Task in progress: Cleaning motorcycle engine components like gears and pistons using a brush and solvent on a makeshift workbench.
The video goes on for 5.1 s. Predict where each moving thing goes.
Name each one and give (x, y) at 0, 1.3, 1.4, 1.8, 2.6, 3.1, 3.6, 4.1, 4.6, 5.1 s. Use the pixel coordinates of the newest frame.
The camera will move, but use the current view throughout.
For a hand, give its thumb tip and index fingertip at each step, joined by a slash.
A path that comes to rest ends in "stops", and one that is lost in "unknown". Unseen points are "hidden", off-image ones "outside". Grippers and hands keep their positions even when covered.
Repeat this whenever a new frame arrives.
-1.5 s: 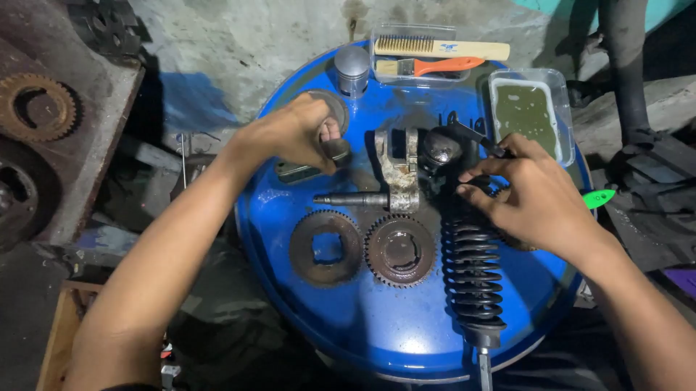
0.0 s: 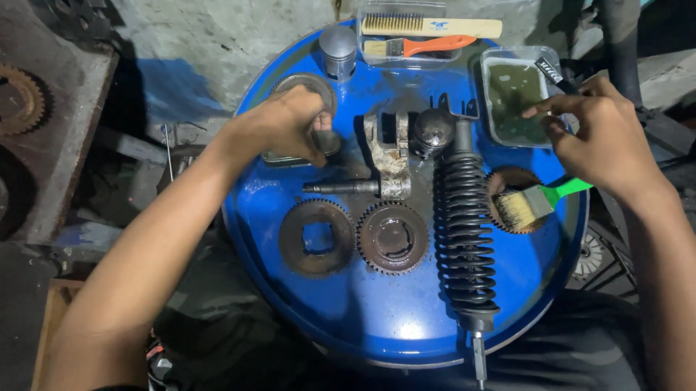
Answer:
small black-handled brush: (563, 85) (530, 107) (527, 106) (523, 103) (521, 100) (522, 100) (519, 100) (521, 99) (525, 97) (527, 105)
left hand: (314, 165)/(313, 138) (346, 159)/(337, 133) (343, 147)/(340, 123) (344, 97)/(330, 119) (392, 151)/(385, 132) (394, 151)/(389, 152) (389, 118)/(389, 127) (326, 110)/(335, 115) (335, 93)/(331, 97) (312, 72)/(307, 91)
right hand: (561, 127)/(530, 112) (530, 133)/(514, 125) (529, 132)/(527, 128) (527, 132)/(518, 124) (519, 130)/(514, 121) (522, 132)/(513, 124) (519, 131)/(514, 123) (520, 129)/(514, 123) (504, 130)/(511, 118) (533, 119)/(525, 111)

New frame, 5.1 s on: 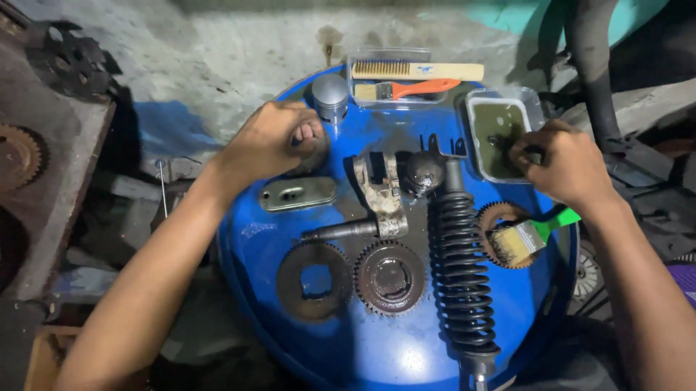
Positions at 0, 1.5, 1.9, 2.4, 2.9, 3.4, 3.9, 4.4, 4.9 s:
small black-handled brush: (515, 147) (522, 127) (510, 133) (521, 120) (530, 134) (520, 140) (516, 138) (513, 140) (519, 146)
dark oily piston: (423, 174) (432, 158) (424, 142) (422, 131) (421, 147) stops
left hand: (308, 127)/(304, 143) (455, 171)/(438, 147) (403, 114)/(440, 121) (434, 130)/(425, 101) (437, 166)/(430, 125) (425, 172)/(432, 123) (359, 233)/(353, 218) (307, 175)/(324, 178) (314, 270)/(330, 241)
right hand: (522, 160)/(514, 152) (522, 132)/(529, 123) (507, 142)/(507, 127) (524, 126)/(532, 123) (534, 146)/(536, 130) (525, 155)/(529, 137) (538, 161)/(534, 132) (528, 161)/(530, 139) (532, 157)/(532, 138)

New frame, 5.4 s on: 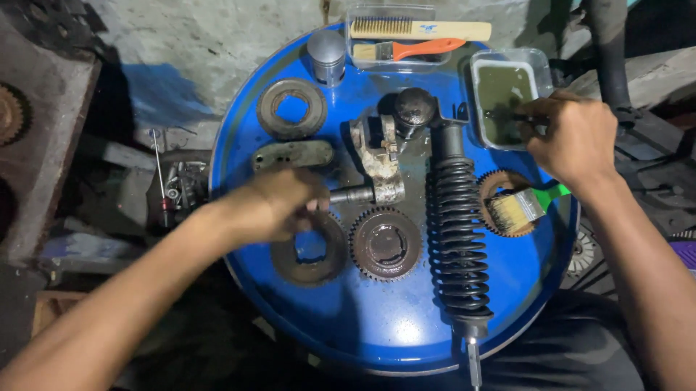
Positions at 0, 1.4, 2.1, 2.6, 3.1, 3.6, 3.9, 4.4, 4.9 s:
small black-handled brush: (513, 115) (515, 113) (520, 109) (556, 87) (524, 96) (417, 143) (412, 158) (420, 165) (428, 147)
dark toothed gear with notched center hole: (310, 247) (315, 261) (337, 224) (386, 155) (390, 154) (390, 157) (396, 164) (401, 167) (401, 164)
left hand: (306, 229)/(321, 212) (331, 274)/(317, 257) (328, 207)/(337, 216) (363, 135)/(343, 120) (370, 133)/(376, 121) (364, 143)/(382, 145) (393, 178)/(391, 156) (393, 196)/(397, 164) (401, 189)/(410, 160)
right hand: (527, 124)/(520, 105) (526, 125)/(523, 111) (528, 122)/(526, 107) (551, 98)/(556, 72) (522, 103)/(522, 84) (420, 156)/(425, 144) (414, 164)/(419, 167) (411, 166)/(421, 170) (429, 156)/(434, 161)

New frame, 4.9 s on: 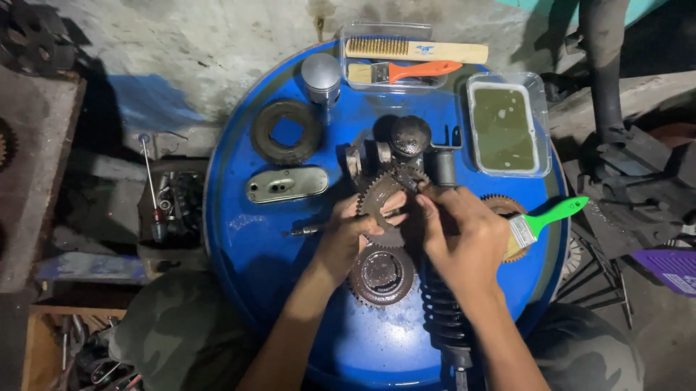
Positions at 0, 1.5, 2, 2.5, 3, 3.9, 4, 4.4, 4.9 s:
small black-handled brush: (420, 189) (406, 199) (416, 193) (412, 200) (416, 200) (410, 208) (409, 194) (400, 221) (405, 204)
left hand: (393, 232)/(402, 201) (383, 229)/(386, 213) (376, 228)/(386, 197) (379, 232)/(388, 187) (387, 236)/(397, 199) (370, 235)/(378, 202) (371, 236)/(382, 198) (370, 235)/(375, 199) (373, 239)/(382, 199)
right hand: (421, 198)/(427, 203) (424, 217)/(409, 205) (435, 210)/(427, 203) (424, 212)/(421, 210) (429, 219)/(424, 215) (417, 227)/(412, 215) (423, 220)/(422, 199) (401, 236)/(392, 224) (422, 225)/(421, 205)

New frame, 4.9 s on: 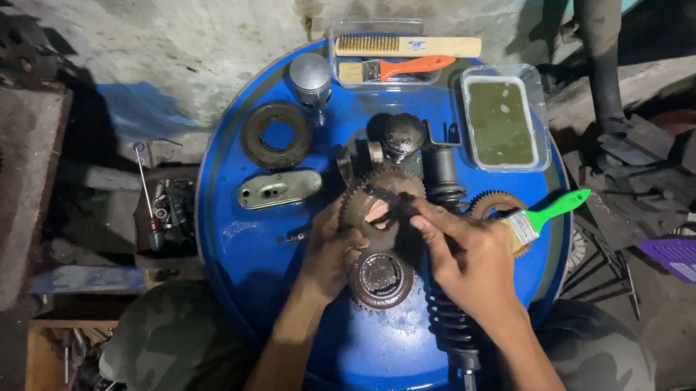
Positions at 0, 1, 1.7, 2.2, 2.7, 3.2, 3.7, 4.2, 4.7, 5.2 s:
small black-handled brush: (399, 203) (412, 226) (423, 218) (418, 225) (425, 215) (403, 231) (437, 211) (399, 236) (442, 213) (408, 238)
dark toothed gear with notched center hole: (383, 210) (401, 228) (400, 232) (402, 235) (397, 236) (398, 234) (397, 238) (396, 238) (403, 238) (396, 240)
left hand: (368, 240)/(376, 199) (388, 251)/(417, 216) (383, 255)/(420, 207) (393, 255)/(422, 210) (384, 258)/(407, 219) (387, 258)/(415, 212) (381, 259)/(418, 232) (386, 259)/(413, 219) (393, 261)/(424, 214) (385, 268)/(416, 209)
right hand: (418, 224)/(416, 203) (423, 231)/(429, 224) (432, 222)/(444, 215) (424, 227)/(434, 224) (436, 217)/(453, 216) (404, 230)/(417, 229) (446, 212)/(460, 213) (399, 236)/(416, 235) (454, 213)/(474, 211) (410, 240)/(424, 233)

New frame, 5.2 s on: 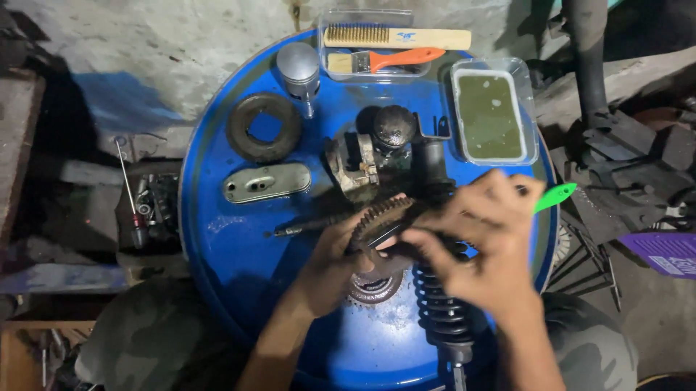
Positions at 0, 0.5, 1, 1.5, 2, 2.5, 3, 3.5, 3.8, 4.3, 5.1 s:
small black-handled brush: (398, 231) (411, 217) (478, 193) (437, 204) (412, 233) (415, 212) (390, 241) (513, 163) (516, 150) (513, 139) (412, 229)
dark toothed gear with notched center hole: (386, 234) (390, 230) (402, 249) (394, 250) (384, 250) (379, 245) (379, 251) (370, 242) (377, 242) (372, 239) (377, 248)
left hand: (375, 262)/(407, 202) (394, 242)/(409, 224) (403, 257)/(411, 237) (383, 313)/(367, 261) (356, 228)/(402, 197) (356, 232)/(390, 190) (348, 220)/(392, 198) (329, 215)/(393, 199) (328, 208)/(396, 197) (326, 211)/(384, 189) (352, 215)/(398, 203)
right hand: (400, 234)/(415, 227) (415, 215)/(434, 220) (513, 165)/(510, 192) (426, 201)/(469, 213) (394, 238)/(433, 243) (413, 213)/(437, 226) (393, 241)/(424, 240) (555, 156)/(552, 156) (542, 142)/(546, 145) (541, 140)/(550, 147) (397, 238)/(423, 231)

